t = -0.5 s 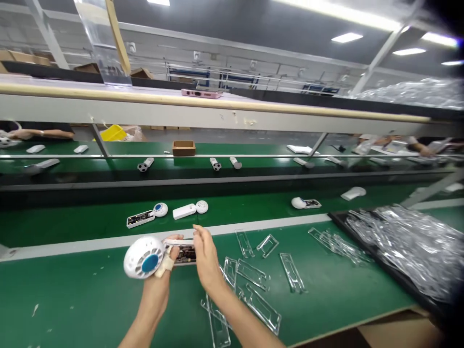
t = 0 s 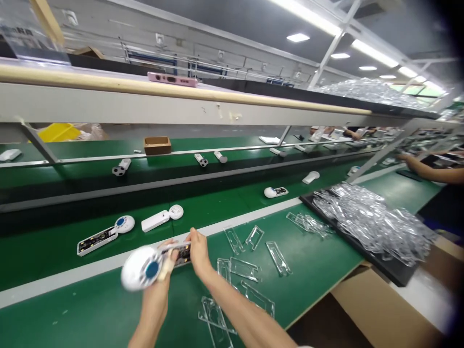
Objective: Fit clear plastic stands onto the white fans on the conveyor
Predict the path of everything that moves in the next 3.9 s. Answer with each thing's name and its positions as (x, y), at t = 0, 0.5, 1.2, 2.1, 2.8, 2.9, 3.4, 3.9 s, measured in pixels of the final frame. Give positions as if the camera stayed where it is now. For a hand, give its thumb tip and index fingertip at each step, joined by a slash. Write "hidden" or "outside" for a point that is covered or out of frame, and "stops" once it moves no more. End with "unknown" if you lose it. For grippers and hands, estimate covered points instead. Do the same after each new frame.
white handheld fan: (157, 263) (214, 201) (216, 191) stops
white handheld fan: (106, 235) (107, 263) (108, 290) (98, 307) stops
white handheld fan: (162, 217) (162, 217) (141, 260) (176, 277) (144, 310) (143, 312) (139, 307) (149, 286)
clear plastic stand: (180, 254) (218, 204) hidden hidden hidden hidden hidden hidden
clear plastic stand: (233, 241) (233, 241) (233, 241) hidden (189, 266) (188, 274) (156, 302) (160, 291)
right hand: (195, 225)/(186, 242) (219, 198)/(221, 195) (172, 259)/(157, 250) unknown

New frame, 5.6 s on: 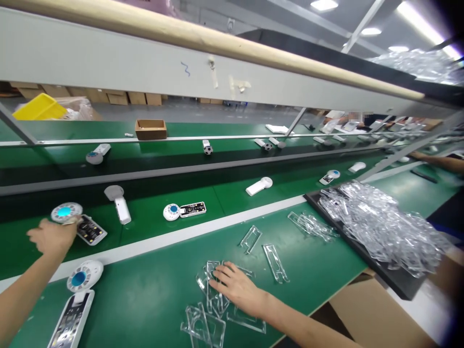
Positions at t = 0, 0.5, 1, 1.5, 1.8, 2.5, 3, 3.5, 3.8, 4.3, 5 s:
white handheld fan: (78, 223) (49, 234) (49, 234) (49, 234) (49, 234) hidden hidden hidden hidden hidden hidden
white handheld fan: (184, 210) (175, 211) (168, 240) (160, 246) (165, 250) (169, 269) (138, 213) (50, 228) stops
white handheld fan: (259, 186) (259, 186) (259, 186) (259, 186) (259, 186) (259, 186) (259, 186) (231, 184) (261, 199) (226, 271) (209, 283)
clear plastic stand: (88, 230) (59, 241) (59, 241) (59, 241) (59, 241) hidden hidden hidden hidden hidden hidden
clear plastic stand: (215, 277) (223, 265) (178, 247) (168, 254) (176, 256) (193, 264) (140, 223) (53, 237) stops
clear plastic stand: (251, 239) (251, 239) (251, 239) (251, 239) (251, 239) (251, 239) (253, 239) (263, 229) (228, 219) (210, 250) (218, 264)
left hand: (92, 209)/(71, 215) (172, 209)/(164, 207) (163, 223)/(156, 218) (158, 233)/(150, 228) (165, 250)/(167, 238) (198, 258)/(189, 248) (162, 191)/(144, 185) (225, 193)/(220, 184) (209, 187)/(209, 188) (189, 216)/(194, 206) (204, 248)/(197, 236)
right hand: (227, 286)/(212, 283) (228, 272)/(219, 277) (179, 255)/(182, 227) (172, 265)/(173, 237) (175, 273)/(174, 242) (214, 238)/(199, 256) (266, 254)/(248, 239) (265, 225)/(257, 225) (226, 225)/(227, 209) (205, 253)/(210, 224) (222, 223)/(207, 241)

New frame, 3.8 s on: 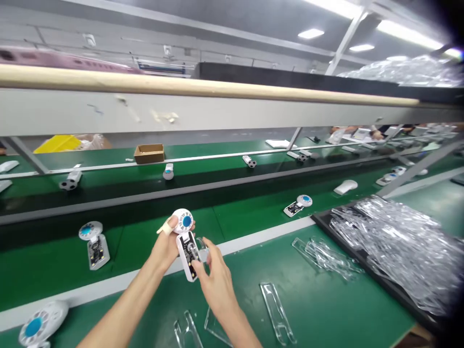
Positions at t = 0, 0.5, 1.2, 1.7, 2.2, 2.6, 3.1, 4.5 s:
white handheld fan: (41, 329) (41, 329) (41, 329) (41, 329) (38, 345) outside (112, 332) hidden
white handheld fan: (186, 244) (69, 345) outside (129, 235) (47, 270) stops
clear plastic stand: (194, 255) (137, 307) (145, 331) (139, 240) (48, 282) stops
clear plastic stand: (228, 328) (228, 328) (228, 328) (217, 324) (220, 332) (191, 322) (123, 345) hidden
clear plastic stand: hidden outside outside outside outside outside hidden (185, 342)
left hand: (179, 215)/(184, 215) (130, 258)/(152, 241) (153, 298)/(153, 279) (137, 224)/(134, 226) unknown
right hand: (198, 261)/(203, 240) (160, 303)/(168, 263) (188, 260)/(171, 284) (225, 326)/(223, 307) (214, 310)/(217, 319) (199, 324)/(200, 287) outside/(138, 313) outside/(193, 339)

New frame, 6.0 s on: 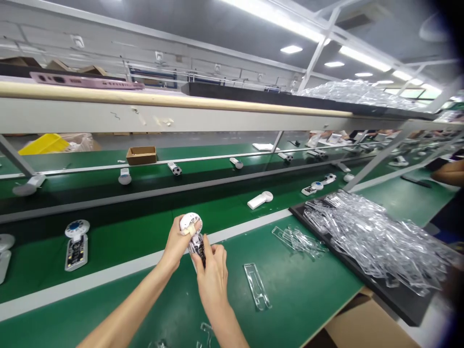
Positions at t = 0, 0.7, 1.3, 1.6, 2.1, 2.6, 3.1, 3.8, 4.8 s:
white handheld fan: (195, 238) (186, 244) (181, 233) (200, 203) stops
clear plastic stand: (219, 346) (219, 346) (219, 346) (210, 340) outside outside (264, 292) (305, 237) hidden
clear plastic stand: outside outside outside outside outside outside (259, 296) (301, 240) hidden
clear plastic stand: outside outside outside outside outside outside (262, 294) (304, 240) hidden
clear plastic stand: (257, 286) (257, 286) (257, 286) (257, 286) (257, 286) (257, 286) (268, 284) (296, 239) hidden
left hand: (201, 221)/(191, 217) (196, 235)/(197, 232) (186, 224)/(184, 226) (153, 244)/(143, 242) outside outside (234, 306)/(223, 301) (258, 236)/(244, 235) (295, 247)/(272, 244)
right hand: (197, 251)/(202, 233) (216, 246)/(211, 235) (214, 245)/(205, 250) outside/(216, 319) outside/(164, 346) outside/(180, 344) (270, 300)/(256, 301) (312, 247)/(302, 237) (321, 239)/(319, 238)

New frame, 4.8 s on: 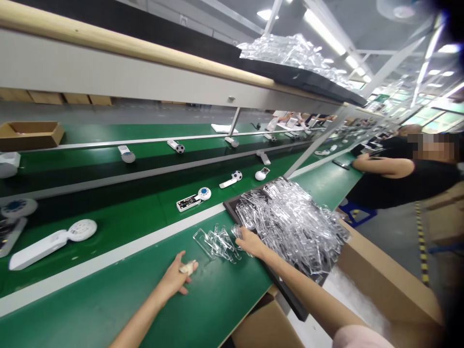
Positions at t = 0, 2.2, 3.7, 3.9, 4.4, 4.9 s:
white handheld fan: (52, 244) outside outside outside outside outside
white handheld fan: (194, 199) (194, 199) (194, 199) (194, 199) (194, 199) (33, 257)
left hand: (198, 260)/(185, 251) (48, 265)/(85, 253) (113, 301)/(105, 283) (114, 311)/(106, 291) outside (74, 250)/(82, 229)
right hand: (239, 239)/(239, 235) (120, 283)/(130, 266) (147, 257)/(133, 272) (146, 253)/(127, 284) (197, 241)/(200, 236) (207, 239)/(205, 241)

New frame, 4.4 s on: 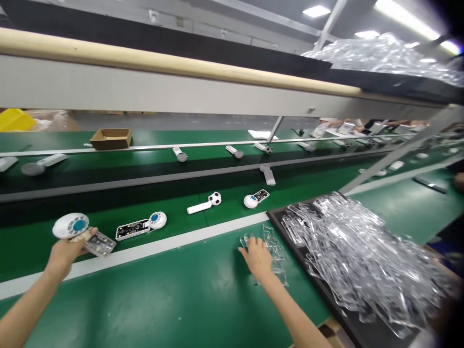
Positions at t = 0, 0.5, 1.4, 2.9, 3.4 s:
white handheld fan: (84, 235) outside outside hidden hidden
white handheld fan: (141, 226) (128, 233) (177, 271) (160, 256) (49, 226)
clear plastic stand: (100, 244) (17, 267) (17, 267) hidden hidden
clear plastic stand: (248, 246) (249, 251) (189, 253) (177, 264) (53, 234)
left hand: (97, 230)/(88, 234) (144, 234)/(147, 218) (185, 235)/(175, 226) (170, 245)/(166, 239) (100, 212)/(93, 208)
right hand: (243, 248)/(246, 244) (255, 248)/(251, 249) (183, 265)/(189, 239) (199, 238)/(192, 256) (250, 253)/(250, 254)

